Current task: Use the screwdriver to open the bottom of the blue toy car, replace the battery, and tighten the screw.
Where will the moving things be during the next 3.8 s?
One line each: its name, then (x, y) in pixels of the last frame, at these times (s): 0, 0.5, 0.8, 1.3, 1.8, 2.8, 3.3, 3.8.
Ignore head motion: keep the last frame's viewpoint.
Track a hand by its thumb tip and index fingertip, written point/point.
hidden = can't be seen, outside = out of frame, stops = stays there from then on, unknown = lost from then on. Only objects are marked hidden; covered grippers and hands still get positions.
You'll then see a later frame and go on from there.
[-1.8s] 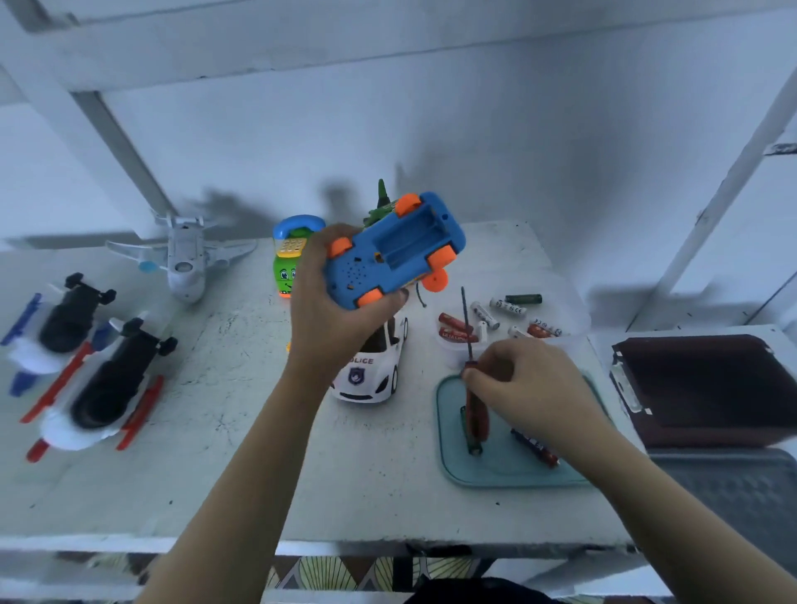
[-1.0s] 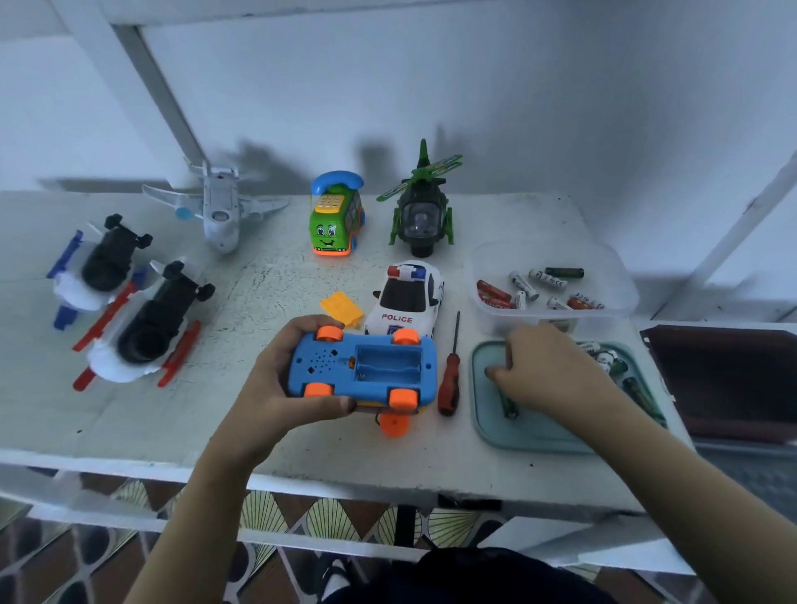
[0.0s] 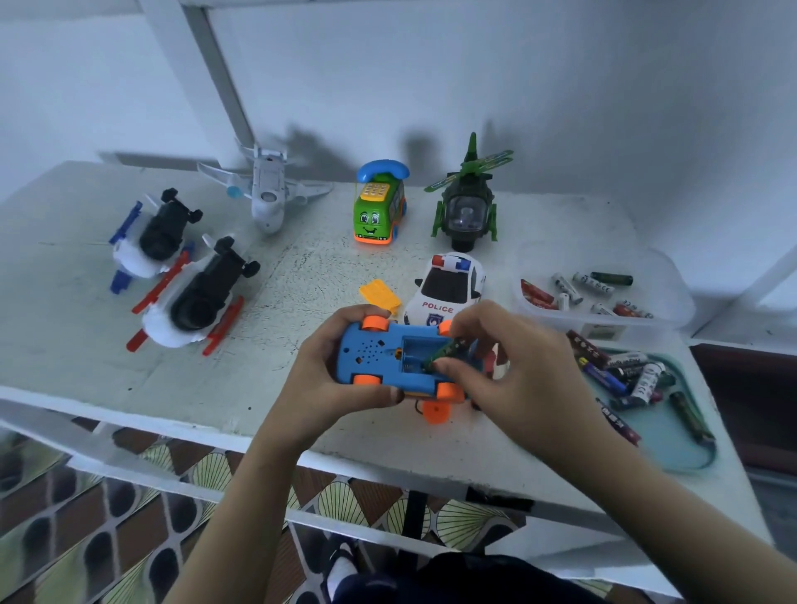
green battery: (446, 355) (442, 362) (438, 359) (426, 359) (440, 360) (445, 358) (441, 359) (427, 355)
black and red battery: (619, 423) (619, 423) (619, 423) (619, 423) (601, 402) (565, 361) (472, 313) (427, 339)
left hand: (399, 396)/(385, 324) (398, 397)/(389, 324) (395, 396)/(384, 324) (393, 393)/(383, 325) (404, 387)/(396, 317) stops
right hand: (436, 362)/(449, 339) (456, 361)/(462, 353) (467, 353)/(464, 347) (451, 381)/(450, 356) (504, 340)/(475, 321) (555, 361)/(575, 371) (475, 304)/(468, 279) (425, 338)/(417, 333)

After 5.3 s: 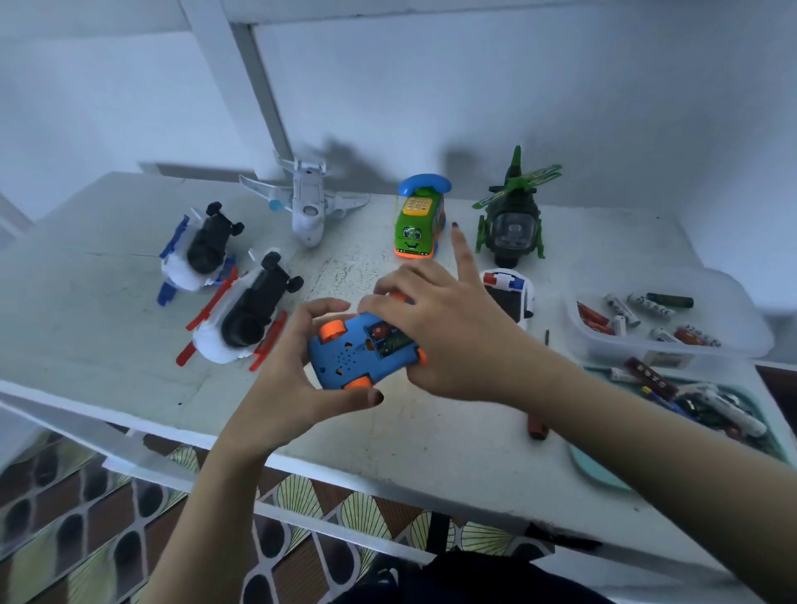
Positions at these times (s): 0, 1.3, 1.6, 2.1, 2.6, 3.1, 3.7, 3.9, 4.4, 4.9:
blue toy car with orange wheels: (365, 350) (327, 322) (330, 318) (326, 314) (349, 305) (357, 304) stops
green battery: (395, 342) (330, 299) (333, 296) (329, 293) (352, 284) hidden hidden hidden hidden hidden
black and red battery: (384, 331) (292, 297) (294, 294) (289, 289) (316, 280) hidden hidden hidden hidden hidden
yellow battery cover: hidden (411, 307) (413, 305) (423, 296) (386, 245) (358, 277) (350, 276) stops
left hand: (381, 400)/(352, 314) (332, 360)/(310, 266) (339, 358)/(312, 262) (332, 352)/(313, 257) (351, 339)/(324, 251) (356, 333)/(331, 251) stops
right hand: (410, 357)/(371, 307) (396, 310)/(420, 301) (414, 306)/(427, 302) (435, 288)/(434, 293) (393, 248)/(394, 238) (365, 280)/(382, 266) (362, 278)/(370, 266) (361, 281)/(370, 268) (361, 280)/(369, 270) (366, 276)/(371, 267)

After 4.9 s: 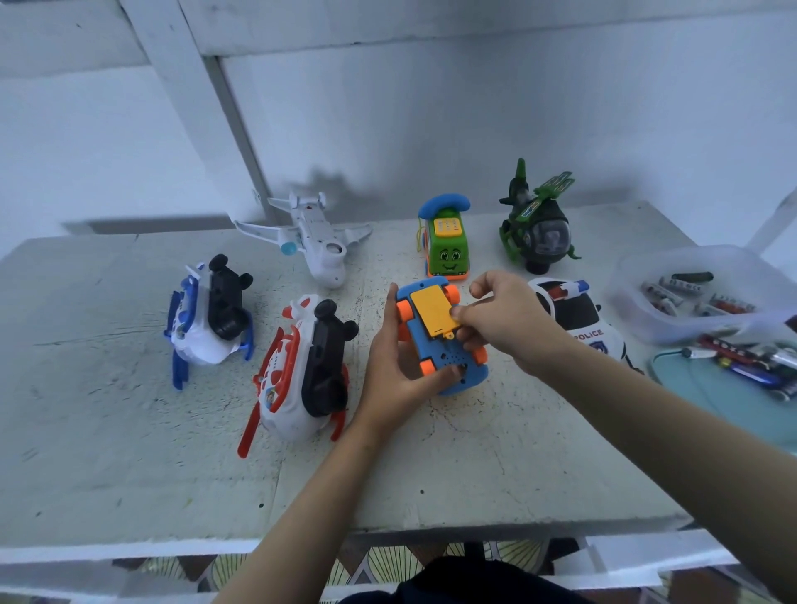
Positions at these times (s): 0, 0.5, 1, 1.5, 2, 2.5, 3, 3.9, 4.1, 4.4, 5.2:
blue toy car with orange wheels: (441, 336) (438, 336) (437, 337) (439, 334) (444, 336) (452, 338) (480, 341) stops
red-handled screwdriver: (641, 385) (641, 385) (641, 385) (641, 385) (641, 385) (641, 385) (646, 389) (592, 330) (572, 329) (565, 326) (551, 315)
yellow battery cover: (435, 310) (431, 311) (431, 311) (434, 311) (437, 313) (446, 315) (477, 318) stops
left hand: (455, 367)/(398, 285) (454, 362)/(427, 307) (456, 362)/(425, 307) (455, 363)/(422, 304) (459, 364)/(430, 309) (465, 368)/(438, 311) (494, 372)/(466, 313) stops
right hand: (454, 306)/(467, 295) (442, 303)/(446, 301) (439, 324)/(441, 308) (439, 334)/(449, 304) (452, 316)/(455, 303) (470, 314)/(477, 299) (627, 378)/(673, 403) (562, 305)/(570, 266) (539, 304)/(541, 276) (534, 306)/(539, 279) (542, 291)/(519, 240)

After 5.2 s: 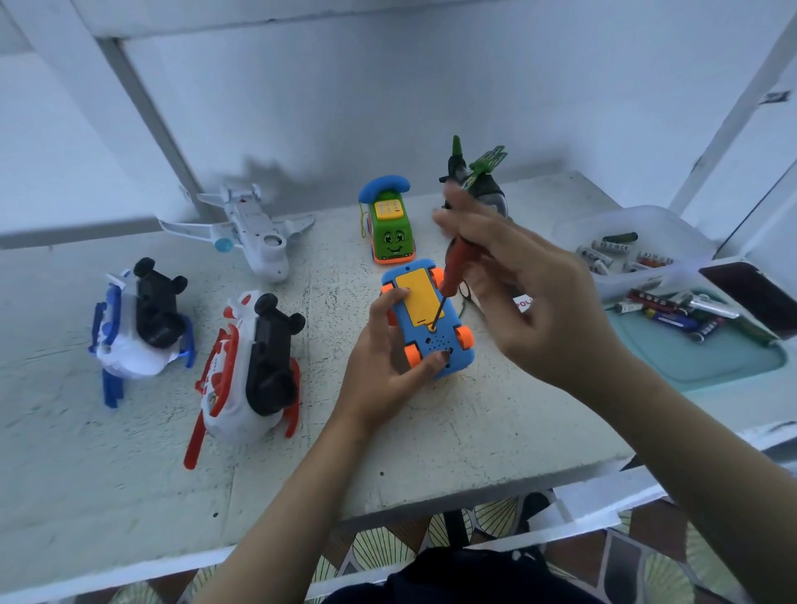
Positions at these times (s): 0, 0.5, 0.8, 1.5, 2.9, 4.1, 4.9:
red-handled screwdriver: (453, 274) (450, 278) (466, 270) (451, 275) (432, 280) (442, 279) (449, 275)
right hand: (470, 260)/(442, 210) (461, 245)/(439, 188) (429, 257)/(431, 193) (451, 223)/(442, 174) (432, 245)/(417, 199) (445, 239)/(426, 199) (438, 240)/(444, 222)

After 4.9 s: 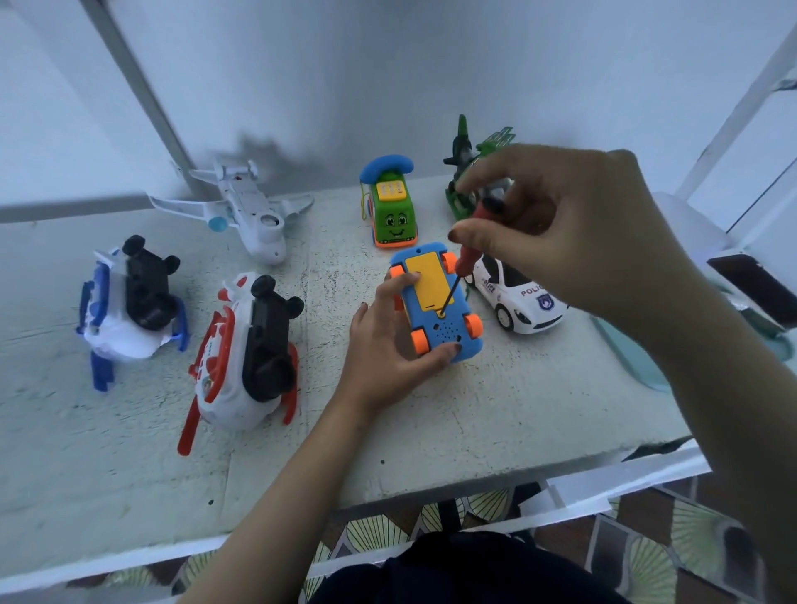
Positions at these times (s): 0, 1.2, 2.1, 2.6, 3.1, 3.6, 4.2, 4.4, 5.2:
right hand: (452, 220)/(457, 202) (448, 200)/(484, 220) (463, 213)/(445, 177) (470, 214)/(462, 214) (483, 208)/(465, 142) (439, 243)/(459, 238) (490, 192)/(451, 160) (473, 216)/(429, 181) (477, 218)/(482, 209)

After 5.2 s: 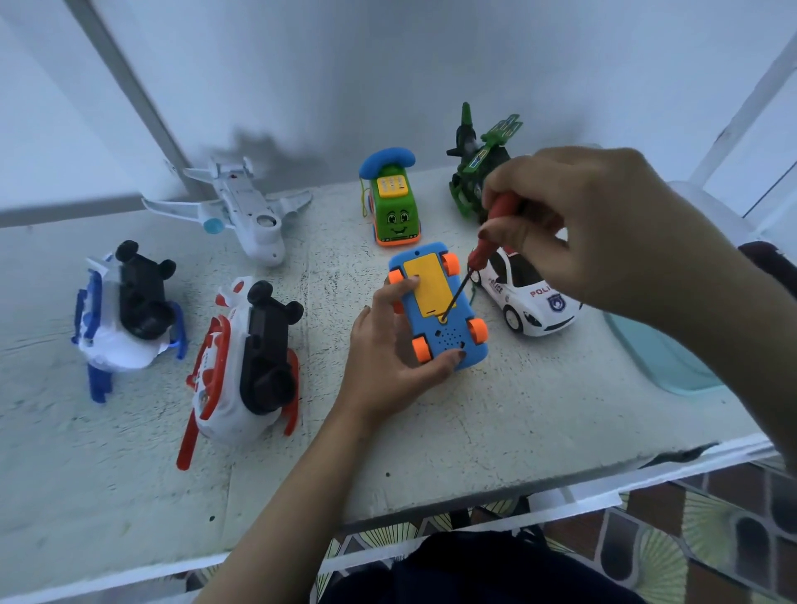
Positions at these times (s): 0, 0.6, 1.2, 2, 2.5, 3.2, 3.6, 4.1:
blue toy car with orange wheels: (437, 306) (439, 306) (441, 305) (440, 306) (438, 307) (407, 278) (436, 271) (439, 308)
red-handled screwdriver: (481, 253) (475, 273) (476, 279) (472, 272) (479, 278) (525, 261) (513, 244) (458, 254)
yellow battery cover: (430, 284) (432, 283) (433, 284) (432, 285) (430, 285) (386, 253) (397, 257) hidden
left hand: (458, 347)/(415, 282) (458, 345)/(418, 283) (462, 347)/(421, 282) (460, 349)/(420, 282) (459, 347)/(418, 282) (467, 332)/(378, 265) (471, 327)/(383, 251) (449, 352)/(425, 283)
right hand: (485, 222)/(490, 210) (479, 244)/(433, 185) (419, 211)/(504, 241) (466, 257)/(482, 247) (436, 231)/(533, 261) (536, 262)/(521, 294) (472, 272)/(459, 272) (424, 320)/(463, 292)

